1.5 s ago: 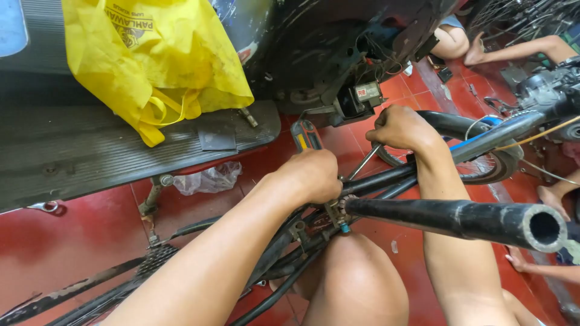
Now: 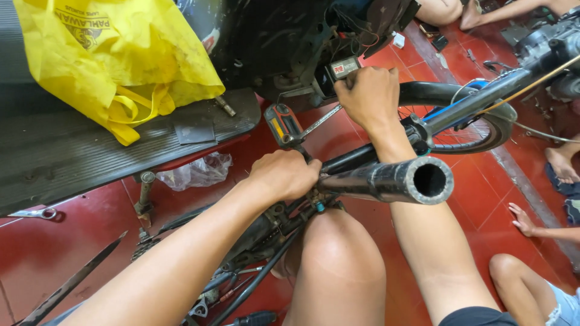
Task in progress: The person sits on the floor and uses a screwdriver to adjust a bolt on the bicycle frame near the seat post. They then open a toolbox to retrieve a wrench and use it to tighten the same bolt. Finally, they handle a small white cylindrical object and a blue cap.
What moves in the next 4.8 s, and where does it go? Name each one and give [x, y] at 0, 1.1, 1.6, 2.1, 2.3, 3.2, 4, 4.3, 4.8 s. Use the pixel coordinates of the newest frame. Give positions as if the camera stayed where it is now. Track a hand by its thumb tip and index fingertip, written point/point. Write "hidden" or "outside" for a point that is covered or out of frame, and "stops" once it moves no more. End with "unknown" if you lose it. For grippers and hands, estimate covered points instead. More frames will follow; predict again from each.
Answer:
offset ring wrench: [328, 116] [349, 118] [356, 134] [339, 120] [333, 129] [237, 132] [345, 61] [394, 72] [358, 200]
black and blue bicycle: [331, 179] [335, 182] [330, 183] [331, 184] [331, 185] [333, 186] [332, 181] [328, 185] [325, 191]
blue quick-release clamp lever: hidden hidden hidden [312, 178] [313, 178] [309, 169] [301, 163] [296, 162] [295, 152]
left hand: [314, 163]/[296, 172] [311, 161]/[305, 173] [308, 162]/[303, 172] [308, 164]/[307, 175] [306, 164]/[302, 174] [313, 164]/[301, 183] [303, 188]/[297, 167] [309, 179]/[311, 170] [309, 163]/[304, 160]
right hand: [341, 85]/[349, 96] [366, 87]/[376, 96] [353, 109]/[367, 115] [322, 103]/[342, 101] [316, 113]/[336, 111] [149, 134]/[146, 134] [328, 67]/[331, 67] [362, 44]/[361, 48] [334, 199]/[327, 212]

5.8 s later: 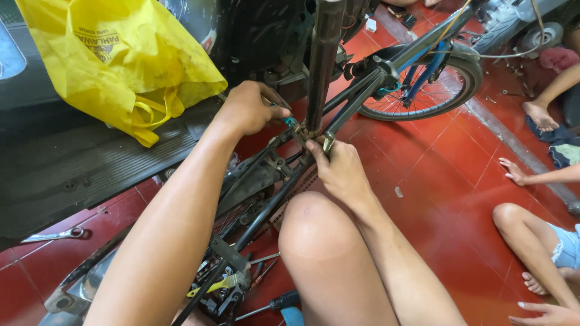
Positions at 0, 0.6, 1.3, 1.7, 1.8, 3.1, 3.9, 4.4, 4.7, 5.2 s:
offset ring wrench: [328, 145] [328, 154] [334, 150] [331, 156] [328, 156] [338, 149] [343, 151] [352, 149] [365, 156] [349, 151]
left hand: [283, 112]/[278, 106] [287, 123]/[288, 119] [281, 126]/[277, 119] [284, 131]/[281, 125] [281, 129]/[279, 123] [282, 138]/[279, 130] [292, 118]/[294, 112] stops
right hand: [306, 143]/[316, 161] [308, 149]/[311, 160] [310, 147]/[309, 157] [308, 150]/[312, 154] [308, 150]/[314, 153] [310, 150]/[312, 166] [310, 158]/[324, 147] [334, 152]/[324, 150] [341, 149]/[326, 152] [330, 154]/[321, 154]

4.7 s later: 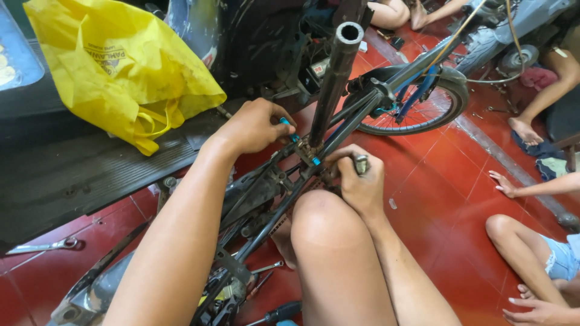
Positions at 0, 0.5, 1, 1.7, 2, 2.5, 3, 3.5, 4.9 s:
offset ring wrench: [361, 165] [345, 161] [346, 164] [339, 163] [336, 165] [352, 164] [339, 165] stops
right hand: [337, 159]/[323, 162] [327, 164]/[319, 164] [318, 159]/[322, 160] [319, 156]/[316, 174] [315, 159]/[313, 180] [329, 154]/[322, 163] [313, 157]/[310, 180] [304, 172]/[313, 173] [307, 166]/[315, 175]

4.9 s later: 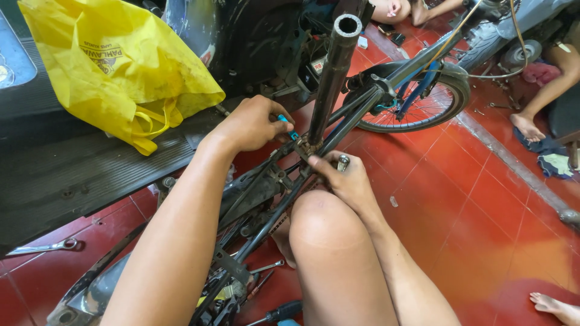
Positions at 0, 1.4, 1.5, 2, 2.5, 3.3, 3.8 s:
offset ring wrench: [343, 163] [337, 163] [330, 170] [366, 162] [375, 133] [371, 113] [364, 130]
right hand: [309, 163]/[316, 172] [313, 156]/[317, 158] [316, 164]/[323, 156] [351, 155]/[345, 154] [360, 129]/[353, 135] [360, 105]/[351, 109] [348, 128]/[342, 127]

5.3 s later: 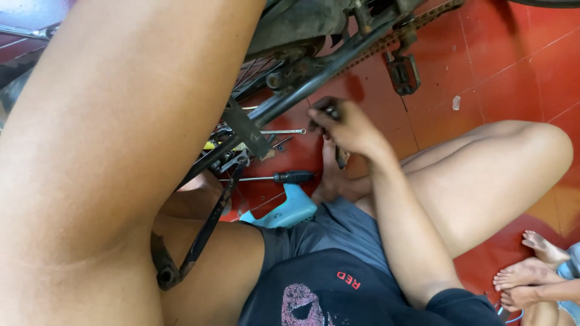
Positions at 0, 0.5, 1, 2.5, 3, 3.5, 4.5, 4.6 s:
offset ring wrench: [332, 112] [578, 119] outside [522, 14] [523, 2] outside hidden hidden
right hand: [314, 116]/[313, 118] outside outside outside outside outside unknown

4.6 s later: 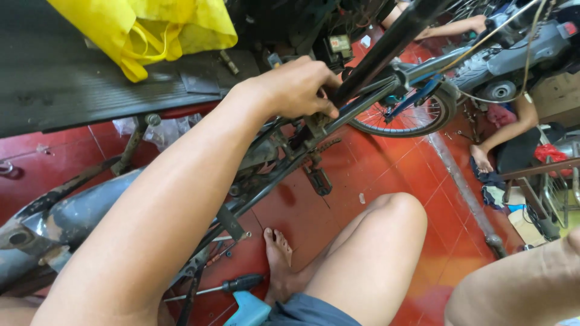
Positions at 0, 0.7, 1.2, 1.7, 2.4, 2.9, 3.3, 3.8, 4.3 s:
offset ring wrench: hidden hidden [512, 22] [338, 187] [357, 157] [358, 164] [333, 192] [260, 205] [215, 209]
black and blue bicycle: [317, 136] [322, 128] [319, 129] [316, 133] [316, 132] [303, 121] [283, 106] [283, 119] [283, 119]
blue quick-release clamp lever: hidden hidden hidden hidden [333, 93] [348, 82] [348, 82] hidden hidden
left hand: [328, 112]/[340, 100] [331, 113]/[334, 102] [328, 114]/[339, 98] [323, 109]/[327, 100] [309, 108]/[313, 93] [254, 128]/[217, 111] [214, 85]/[191, 48] [290, 109]/[278, 88] [175, 255]/[167, 248]

